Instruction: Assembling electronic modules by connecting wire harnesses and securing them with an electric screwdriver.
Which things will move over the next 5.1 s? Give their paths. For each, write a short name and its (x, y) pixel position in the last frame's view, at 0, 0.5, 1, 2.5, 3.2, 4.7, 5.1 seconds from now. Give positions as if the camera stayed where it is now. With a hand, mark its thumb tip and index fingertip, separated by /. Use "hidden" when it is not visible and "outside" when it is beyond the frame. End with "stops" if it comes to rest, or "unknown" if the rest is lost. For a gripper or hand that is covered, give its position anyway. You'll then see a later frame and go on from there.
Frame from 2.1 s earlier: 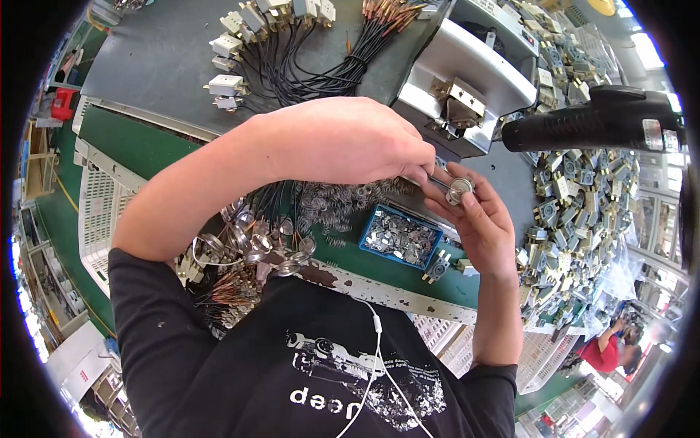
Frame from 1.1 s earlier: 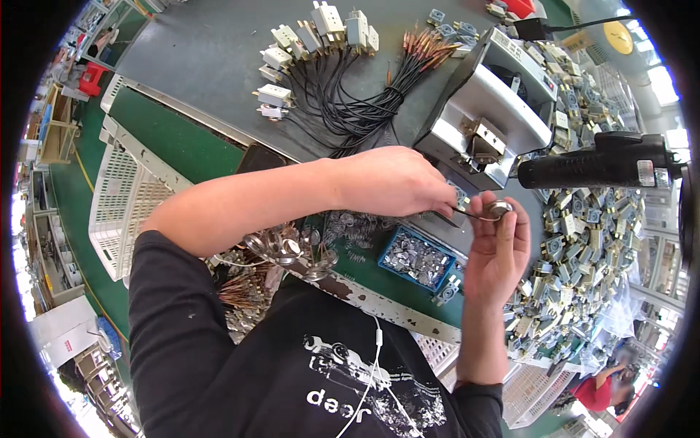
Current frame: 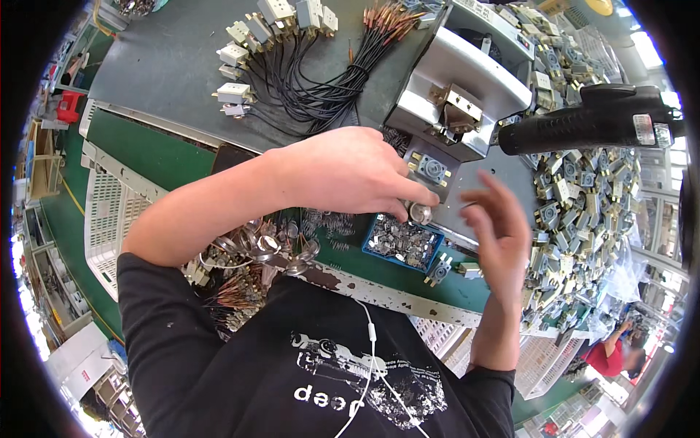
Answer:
black electric screwdriver: (591, 124) (591, 124) (600, 176) (568, 126) (562, 170) (566, 208) (600, 212)
round metal capsule with black wire: (421, 212) (434, 169) (436, 170) (434, 172) (435, 170) hidden (436, 169)
left hand: (396, 216)/(422, 195) (416, 178)/(432, 158) (419, 175)/(427, 159) (413, 174)/(423, 163) (414, 177)/(421, 158) (417, 201)/(421, 196) (394, 240)/(396, 237)
right hand: (467, 207)/(470, 176) (621, 148)/(660, 139) unknown

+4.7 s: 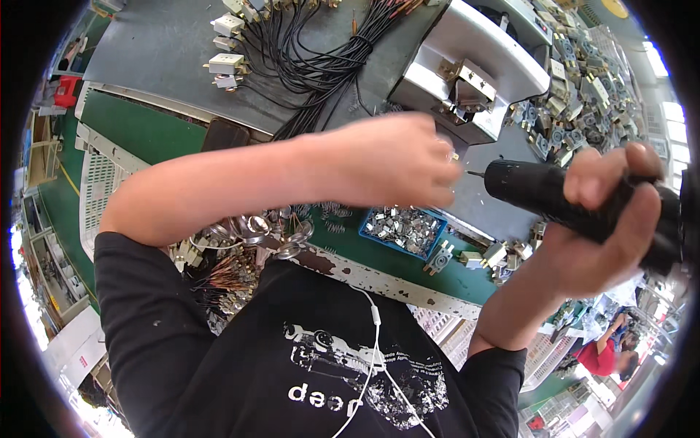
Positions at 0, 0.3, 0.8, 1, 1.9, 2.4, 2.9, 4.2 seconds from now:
black electric screwdriver: (580, 205) (619, 215) (598, 127) (592, 112) (606, 161) (562, 113) (550, 95) (585, 165)
left hand: (418, 186)/(422, 181) (392, 226)/(393, 223) (407, 227)/(418, 223) (406, 226)/(418, 222) (410, 157)/(416, 152) (409, 158)/(412, 151) (415, 154)/(412, 135) (416, 167)/(428, 143)
right hand: (619, 163)/(614, 106) (681, 218)/(667, 161) unknown

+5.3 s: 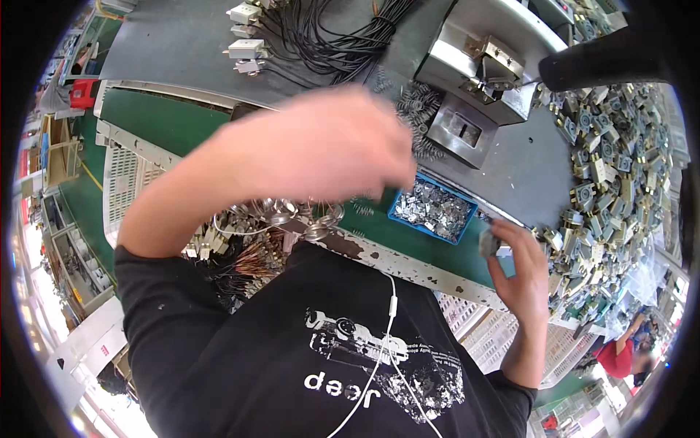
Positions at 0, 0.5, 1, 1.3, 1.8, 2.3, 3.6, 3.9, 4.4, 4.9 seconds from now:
gray module with brass terminals: (489, 242) (492, 183) (464, 135) (456, 126) (465, 133) stops
round metal capsule with black wire: hidden hidden hidden hidden hidden (314, 227) (443, 225) (440, 230) (485, 175) (490, 158)
left hand: (374, 176)/(390, 169) (355, 247)/(361, 241) (361, 58)/(362, 45) (320, 149)/(332, 149) (306, 208)/(303, 200) (281, 187)/(290, 191) (447, 131)/(456, 125) (452, 137)/(456, 129) (405, 151)/(419, 142) (429, 145)/(429, 131)
right hand: (488, 257)/(493, 231) (490, 198)/(499, 169) (473, 157)/(474, 123) (472, 150)/(469, 126) (388, 215)/(363, 190) (319, 195)/(313, 190) (432, 201)/(408, 187) (430, 207)/(407, 191) (462, 179)/(459, 153) (484, 165)/(473, 138)

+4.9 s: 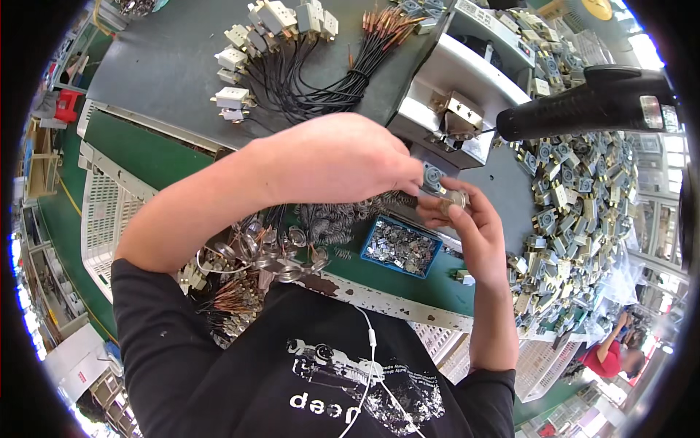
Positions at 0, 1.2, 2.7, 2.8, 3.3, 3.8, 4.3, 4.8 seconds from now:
black electric screwdriver: (588, 109) (588, 109) (588, 129) (591, 163) (583, 136) (573, 126) (568, 122) (575, 178)
round metal capsule with black wire: (456, 199) (441, 201) (431, 176) stops
left hand: (401, 192)/(401, 179) (391, 190)/(396, 183) (410, 181)/(420, 165) (410, 180)/(420, 164) (413, 181)/(426, 167) stops
right hand: (452, 205)/(441, 181) (438, 208)/(435, 181) (582, 96)/(616, 72) (611, 125)/(638, 92) (598, 91)/(598, 73) (569, 68)/(608, 67) (546, 63)/(632, 68) (568, 126)/(656, 143)

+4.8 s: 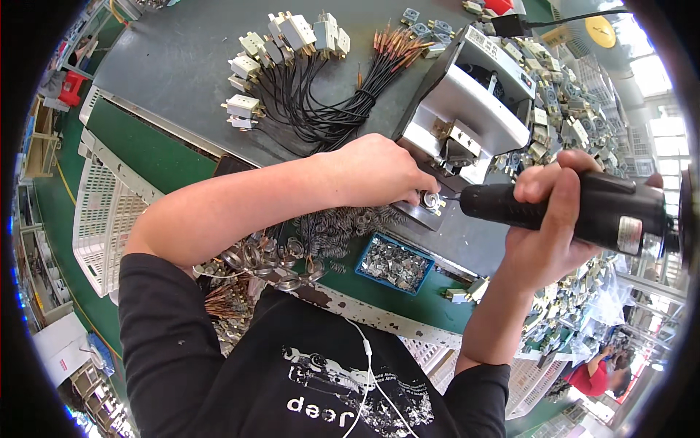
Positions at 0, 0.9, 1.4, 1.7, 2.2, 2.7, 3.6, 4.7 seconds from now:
black electric screwdriver: (563, 208) (545, 200) (545, 199) (540, 201) (547, 215) (576, 223) (554, 129) (542, 165)
left hand: (412, 202)/(426, 192) (411, 205)/(421, 188) (410, 203)/(421, 187) (410, 202)/(416, 186) (411, 207)/(427, 193) (392, 275)/(393, 271) (400, 268)/(407, 264) (402, 201)/(406, 196)
right hand: (560, 161)/(645, 174) (535, 165)/(614, 158) (519, 166)/(612, 157) (506, 165)/(598, 153) (546, 182)/(564, 153) (637, 214)/(629, 175) (533, 112)/(590, 50) (509, 135)/(605, 125)

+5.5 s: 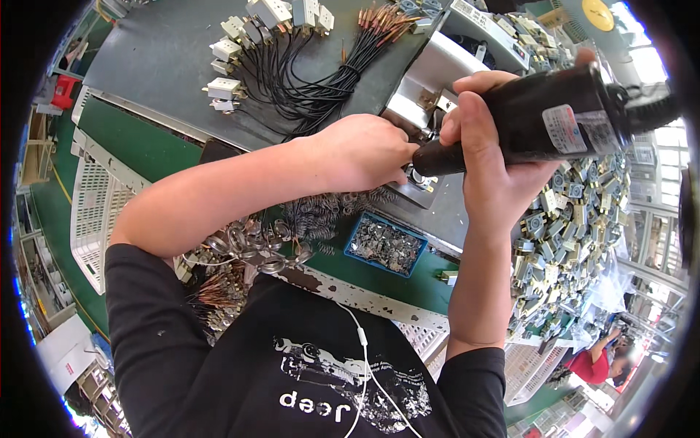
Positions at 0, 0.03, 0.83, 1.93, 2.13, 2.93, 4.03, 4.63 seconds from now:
black electric screwdriver: (520, 126) (523, 130) (571, 188) (565, 115) stops
gray module with brass terminals: hidden hidden hidden (523, 222) (450, 226) (414, 173) stops
round metal capsule with black wire: hidden hidden hidden hidden hidden hidden (300, 250) (408, 234)
left hand: (394, 186)/(388, 163) (396, 185)/(390, 162) (402, 188)/(412, 168) (337, 121)/(344, 115) (331, 124)/(334, 120) (356, 124)/(353, 114) (317, 132)/(313, 117) (347, 125)/(350, 110)
right hand: (455, 99)/(532, 67) (458, 99)/(549, 65) (561, 129)/(632, 113) (526, 222)/(532, 196) (464, 230)/(461, 194) (424, 187)/(423, 162) (327, 287)/(328, 255) (400, 239)/(394, 222)

